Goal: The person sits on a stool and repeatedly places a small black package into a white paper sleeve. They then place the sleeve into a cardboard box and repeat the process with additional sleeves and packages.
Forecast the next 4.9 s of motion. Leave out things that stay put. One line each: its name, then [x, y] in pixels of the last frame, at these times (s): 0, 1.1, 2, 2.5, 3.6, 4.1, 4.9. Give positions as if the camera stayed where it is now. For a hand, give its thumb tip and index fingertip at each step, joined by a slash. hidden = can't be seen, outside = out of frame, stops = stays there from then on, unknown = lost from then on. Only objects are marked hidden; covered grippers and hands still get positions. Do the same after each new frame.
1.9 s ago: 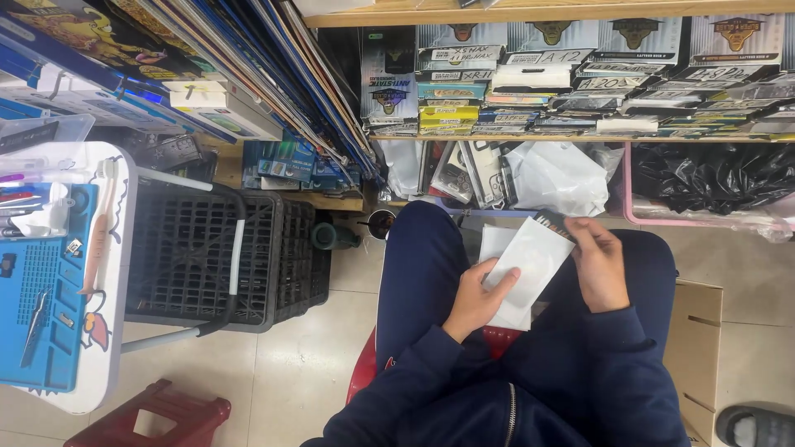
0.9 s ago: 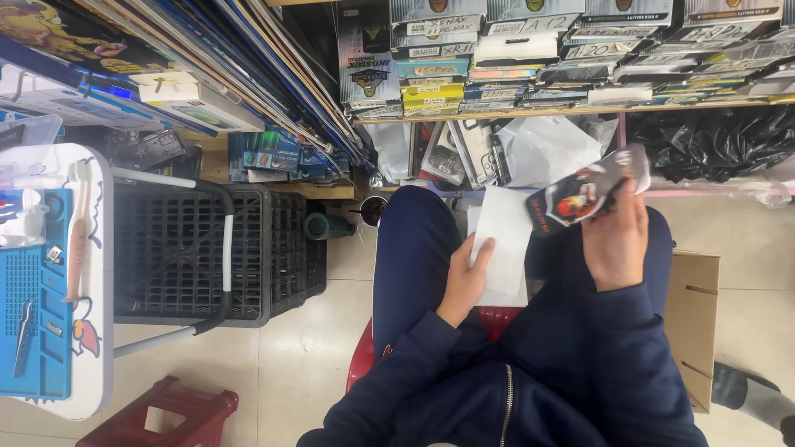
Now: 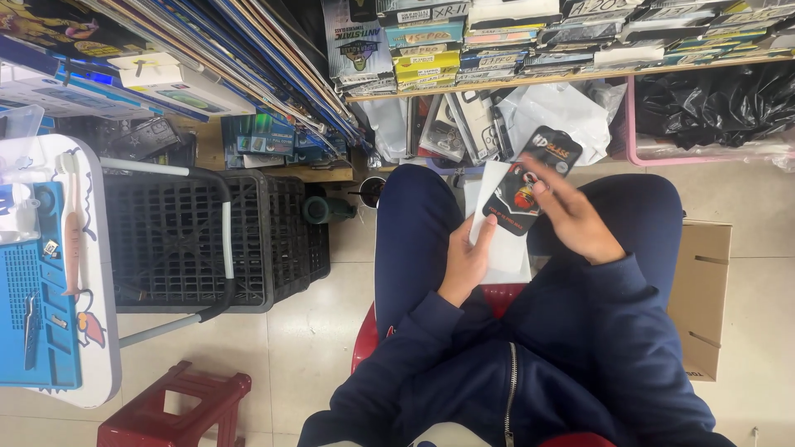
right hand: [532, 183]/[517, 158] [521, 194]/[510, 170] [522, 199]/[508, 173] [560, 168]/[558, 136] [527, 195]/[521, 159] [563, 168]/[570, 130] [534, 183]/[534, 146]

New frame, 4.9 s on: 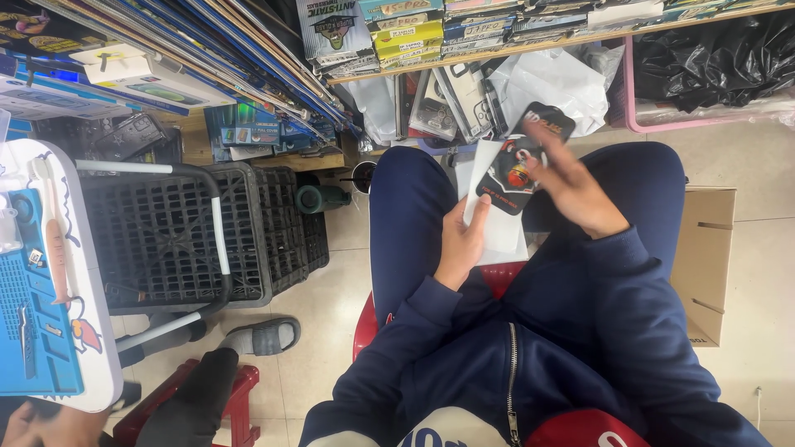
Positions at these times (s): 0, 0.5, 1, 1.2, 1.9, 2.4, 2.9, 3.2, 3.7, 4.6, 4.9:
black HD Glass screen protector package: [523, 159] [523, 158] [500, 147] [501, 149] [520, 150] [526, 158] [532, 162] [522, 153] [514, 154] [526, 157] [506, 148]
white paper sleeve: [482, 176] [481, 175] [467, 192] [461, 184] [475, 173] [482, 176] [488, 176] [478, 173] [472, 175] [483, 175] [469, 185]
left hand: [493, 190]/[498, 217] [492, 189]/[499, 216] [471, 185]/[484, 199] [474, 185]/[486, 201] [483, 190]/[491, 213] [494, 190]/[499, 216] [500, 192]/[502, 218] [484, 192]/[494, 213] [486, 186]/[494, 210] [495, 188]/[502, 209] [479, 189]/[492, 202]
right hand: [526, 159]/[524, 119] [552, 142]/[555, 102] [508, 203]/[486, 206] [530, 165]/[507, 153] [503, 198]/[477, 189] [509, 181]/[495, 149] [552, 139]/[553, 100] [498, 204]/[474, 192] [520, 165]/[503, 143] [547, 149]/[553, 107] [505, 211]/[483, 203]

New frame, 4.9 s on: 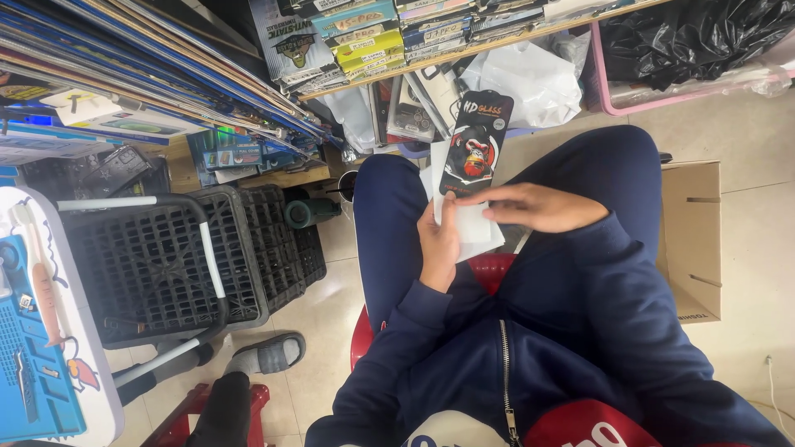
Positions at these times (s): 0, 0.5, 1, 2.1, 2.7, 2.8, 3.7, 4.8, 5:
black HD Glass screen protector package: [476, 147] [504, 156] [495, 151] [501, 156] [486, 150] [485, 149] [501, 156] [497, 154] [502, 151]
white paper sleeve: [443, 186] [461, 178] [455, 178] [460, 177] [448, 187] [446, 187] [459, 178] stops
left hand: [453, 190]/[468, 201] [474, 190]/[483, 213] [464, 188]/[472, 211] [472, 187]/[483, 210] [460, 187]/[472, 207] [458, 187]/[471, 207] [472, 189]/[480, 212] stops
right hand: [479, 210]/[460, 203] [527, 131]/[530, 92] [481, 187]/[458, 176] [529, 134]/[528, 95] [510, 142]/[498, 113] [518, 138]/[513, 105] [505, 144]/[507, 103] [474, 200]/[454, 177] [477, 195]/[454, 189]

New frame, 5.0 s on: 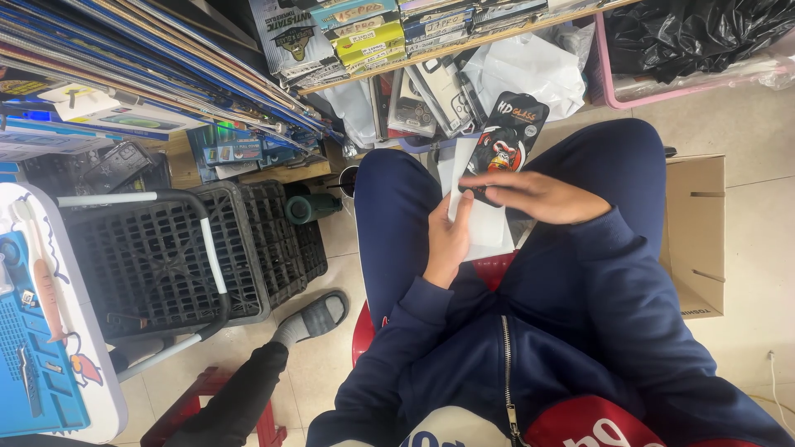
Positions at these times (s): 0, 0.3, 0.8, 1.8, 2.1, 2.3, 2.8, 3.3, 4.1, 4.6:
black HD Glass screen protector package: [506, 145] [506, 153] [491, 144] [501, 150] [490, 145] [497, 146] [494, 148] [507, 155] [506, 148] [512, 148]
right hand: [479, 190]/[456, 184] [519, 130]/[519, 88] [498, 153]/[474, 143] [526, 125]/[525, 88] [474, 201]/[453, 175] [484, 175]/[463, 161] [476, 193]/[456, 166] [522, 130]/[518, 94] [537, 124]/[558, 88] [511, 133]/[501, 128]

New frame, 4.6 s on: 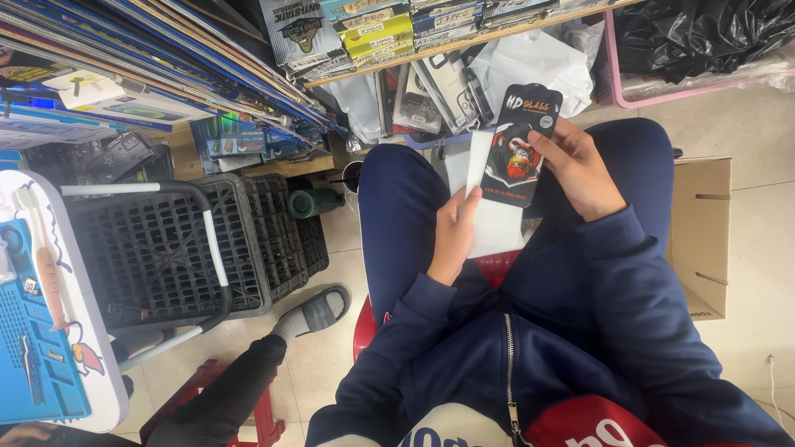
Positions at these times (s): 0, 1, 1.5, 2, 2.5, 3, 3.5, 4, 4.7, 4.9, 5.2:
black HD Glass screen protector package: [520, 145] [537, 115] [532, 121] [522, 140] [507, 158] [509, 161] [504, 167] [499, 170] hidden hidden hidden
white paper sleeve: [478, 168] [496, 226] [496, 226] [500, 233] [499, 232] [499, 235] [498, 235] [495, 231] [496, 211] [509, 195] [666, 130]
stack of white paper sleeves: [493, 221] [468, 172] [463, 173] [467, 173] [463, 173] [465, 174] [462, 175] [459, 175] [457, 172] [465, 174] [492, 200]
left hand: [483, 180]/[492, 206] [489, 188]/[496, 204] [490, 186]/[498, 199] [499, 191]/[505, 201] [497, 190]/[502, 193] [498, 195]/[503, 196] [497, 194]/[503, 196] [491, 189]/[499, 194] [483, 183]/[494, 203] [470, 183]/[491, 192] [478, 187]/[493, 183]
right hand: [520, 129]/[510, 124] [561, 107]/[548, 111] [553, 111]/[538, 112] [534, 118]/[518, 124] [514, 144]/[501, 147] [532, 135]/[526, 114] [525, 143]/[514, 127] [511, 152]/[500, 148] [506, 161]/[500, 152] [520, 154]/[518, 152] [721, 109]/[723, 116]

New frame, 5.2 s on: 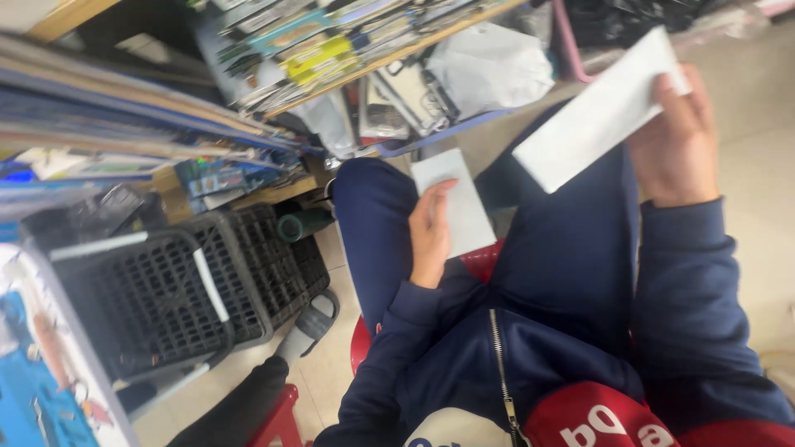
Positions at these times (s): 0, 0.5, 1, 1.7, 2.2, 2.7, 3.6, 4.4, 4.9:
white paper sleeve: [601, 112] [674, 226] [626, 250] [623, 250] [635, 249] hidden hidden hidden hidden
stack of white paper sleeves: [457, 202] [475, 204] [477, 205] [477, 205] [471, 204] [447, 207] [452, 233] [445, 215] [437, 202]
white paper sleeve: hidden hidden hidden hidden hidden hidden [464, 170] [438, 164] [454, 131]
left hand: [440, 193]/[456, 185] [469, 194]/[475, 187] [470, 194]/[478, 186] [471, 195]/[480, 184] [458, 200]/[466, 184] [452, 198]/[440, 180] [446, 193]/[459, 196] [414, 194]/[420, 186] [414, 195]/[414, 171]
right hand: [660, 80]/[663, 87] [710, 226]/[709, 227] [650, 249]/[654, 244] [625, 266]/[655, 245] [681, 205]/[682, 192] [472, 143]/[464, 119] [493, 125]/[486, 129] [475, 179]/[473, 151] [485, 139]/[485, 134]

